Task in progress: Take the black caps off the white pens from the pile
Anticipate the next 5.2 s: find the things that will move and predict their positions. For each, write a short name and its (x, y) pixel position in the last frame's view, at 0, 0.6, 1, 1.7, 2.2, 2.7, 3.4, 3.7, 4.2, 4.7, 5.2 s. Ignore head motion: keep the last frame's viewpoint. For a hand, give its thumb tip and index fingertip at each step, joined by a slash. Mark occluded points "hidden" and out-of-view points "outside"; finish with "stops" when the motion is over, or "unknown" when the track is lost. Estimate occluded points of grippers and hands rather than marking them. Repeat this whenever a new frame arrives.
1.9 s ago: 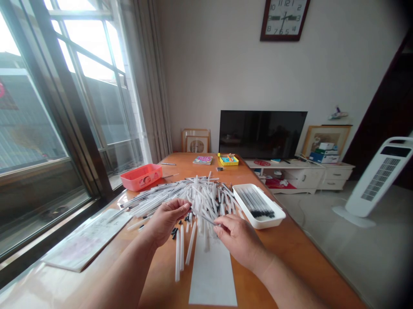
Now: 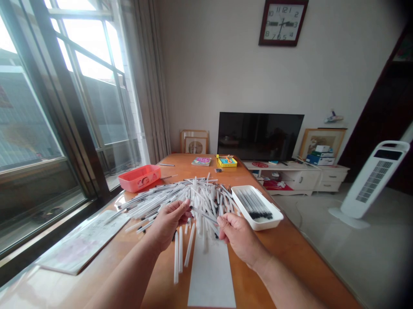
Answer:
white translucent pen: (205, 215) (206, 215) (207, 214) (206, 215) (207, 214) (207, 210) (209, 214) (211, 214) (211, 220) (224, 233) (227, 227)
left hand: (190, 204)/(191, 212) (192, 205)/(193, 214) (193, 209)/(195, 205) (192, 205)/(194, 212) (190, 205)/(194, 207) (193, 205)/(195, 207) (195, 207)/(197, 206) (197, 209)/(198, 209) (194, 207)/(195, 213) (185, 202)/(188, 204) (166, 211)/(166, 210)
right hand: (219, 217)/(222, 232) (220, 217)/(221, 231) (221, 217)/(222, 229) (221, 216)/(220, 230) (222, 215)/(221, 228) (221, 216)/(220, 223) (224, 214)/(221, 229) (225, 213)/(223, 231) (228, 211)/(218, 223) (219, 223)/(220, 228) (226, 215)/(227, 220)

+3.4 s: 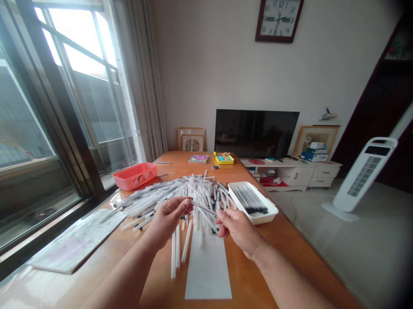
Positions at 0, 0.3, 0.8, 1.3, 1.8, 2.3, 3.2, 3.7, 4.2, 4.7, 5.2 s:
white translucent pen: (205, 209) (207, 210) (207, 216) (220, 227) (223, 221) (223, 220) (225, 216) (224, 207) (222, 208) (220, 210) (217, 216)
left hand: (191, 203)/(193, 202) (193, 205)/(194, 205) (190, 203)/(191, 209) (182, 198)/(185, 200) (162, 208)/(162, 207) (180, 216)/(186, 213) (186, 212)/(189, 205) (198, 210)/(198, 209) (200, 211)/(199, 217) (200, 211)/(198, 219) (197, 207)/(194, 219)
right hand: (220, 210)/(218, 224) (221, 208)/(219, 226) (224, 206)/(215, 218) (215, 218)/(216, 223) (222, 210)/(224, 215) (223, 209)/(224, 215) (225, 207)/(226, 212) (228, 205)/(229, 205) (225, 206)/(226, 207) (222, 210)/(222, 210) (221, 211)/(215, 215)

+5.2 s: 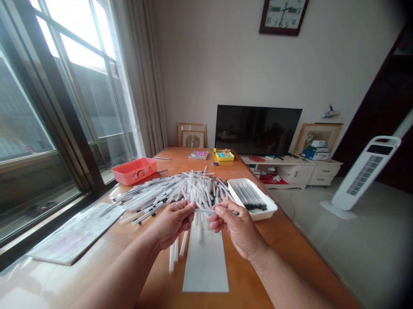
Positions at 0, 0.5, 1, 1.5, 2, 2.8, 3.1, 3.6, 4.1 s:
white translucent pen: (216, 212) (214, 213) (207, 206) (203, 204) (250, 184) hidden hidden hidden hidden
left hand: (195, 203)/(192, 215) (197, 204)/(193, 216) (190, 199)/(187, 211) (186, 195)/(190, 201) (178, 191)/(180, 194) (170, 188)/(171, 193) (163, 191)/(162, 194) (164, 205)/(168, 203) (178, 208)/(176, 209)
right hand: (219, 207)/(214, 211) (218, 208)/(213, 213) (232, 195)/(222, 202) (226, 201)/(225, 209) (262, 187)/(261, 191) (257, 193)/(256, 193) (251, 191)/(250, 192) (240, 194)/(240, 199) (233, 198)/(233, 204)

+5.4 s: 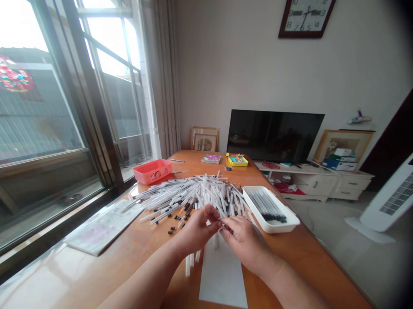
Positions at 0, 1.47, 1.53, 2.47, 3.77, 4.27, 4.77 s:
white translucent pen: hidden hidden hidden (225, 222) (236, 204) (235, 208) (223, 215)
thin black ink refill: hidden hidden hidden hidden (198, 198) (200, 203) (207, 211)
left hand: (222, 224)/(220, 221) (178, 217)/(176, 220) (177, 216)/(177, 219) unknown
right hand: (226, 230)/(220, 227) (237, 220)/(232, 216) (237, 220)/(232, 216) (234, 226)/(235, 229) (252, 210)/(252, 208) (250, 212)/(251, 210) (240, 219)/(239, 218)

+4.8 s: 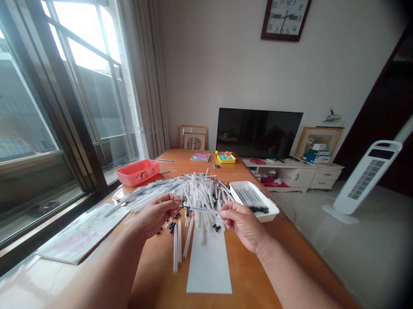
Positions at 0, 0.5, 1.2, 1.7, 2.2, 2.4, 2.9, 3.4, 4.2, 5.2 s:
white translucent pen: (208, 211) (204, 213) (218, 216) (220, 215) (213, 211) (206, 207) stops
left hand: (180, 204)/(179, 203) (190, 204)/(193, 199) (213, 232)/(221, 229) (215, 237)/(220, 236) (202, 210)/(201, 210) (190, 200)/(190, 199) (186, 198)/(187, 195) (187, 199)/(188, 197) (188, 200)/(190, 197) (187, 196)/(188, 204)
right hand: (224, 214)/(224, 213) (213, 225)/(212, 223) (223, 209)/(222, 208) (225, 207)/(223, 207) (221, 211)/(220, 211) (218, 217)/(215, 217) (215, 220)/(212, 220) (215, 221)/(212, 221) (215, 220)/(213, 221) (217, 209)/(217, 221)

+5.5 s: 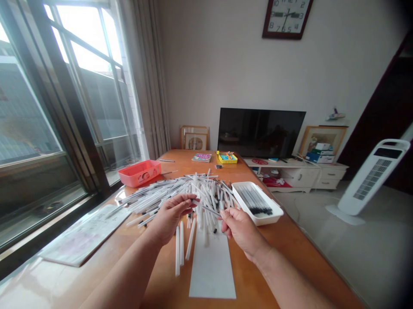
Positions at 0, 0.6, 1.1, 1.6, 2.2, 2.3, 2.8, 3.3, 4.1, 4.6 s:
white translucent pen: (208, 209) (207, 207) (205, 207) (206, 207) (209, 205) (209, 206) (208, 206) (206, 206) (209, 210) (213, 223)
left hand: (192, 200)/(195, 198) (191, 199)/(192, 204) (188, 197)/(190, 203) (192, 199)/(193, 202) (191, 198)/(196, 197) (193, 200)/(196, 198) (191, 198)/(194, 201) (189, 198)/(193, 197) (191, 198)/(195, 200) (201, 206)/(205, 211)
right hand: (222, 210)/(224, 225) (220, 212)/(221, 218) (221, 210)/(219, 223) (222, 210)/(220, 218) (226, 206)/(222, 221) (226, 206)/(222, 222) (225, 207)/(222, 222) (221, 212)/(219, 223) (226, 207)/(217, 224) (215, 222)/(215, 235)

